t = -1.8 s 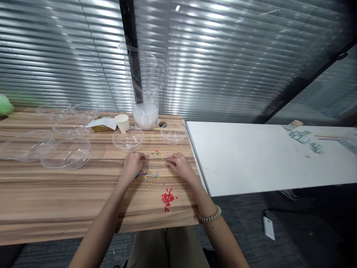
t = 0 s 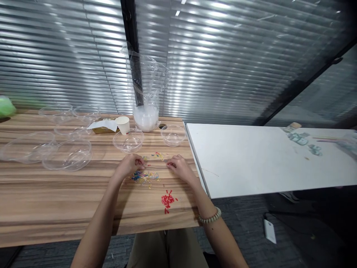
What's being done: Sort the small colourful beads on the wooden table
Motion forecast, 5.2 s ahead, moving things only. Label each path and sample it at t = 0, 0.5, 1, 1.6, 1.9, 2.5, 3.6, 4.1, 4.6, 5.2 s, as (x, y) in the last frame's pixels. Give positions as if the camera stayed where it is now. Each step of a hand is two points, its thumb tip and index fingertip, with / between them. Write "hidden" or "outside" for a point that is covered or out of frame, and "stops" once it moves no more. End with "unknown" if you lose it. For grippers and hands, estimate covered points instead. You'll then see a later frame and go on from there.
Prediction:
left hand: (142, 168)/(144, 166) (145, 167)/(146, 167) (147, 163)/(149, 165) (149, 166)/(151, 167) (152, 166)/(155, 168) (154, 166)/(157, 168) (150, 162)/(154, 164) stops

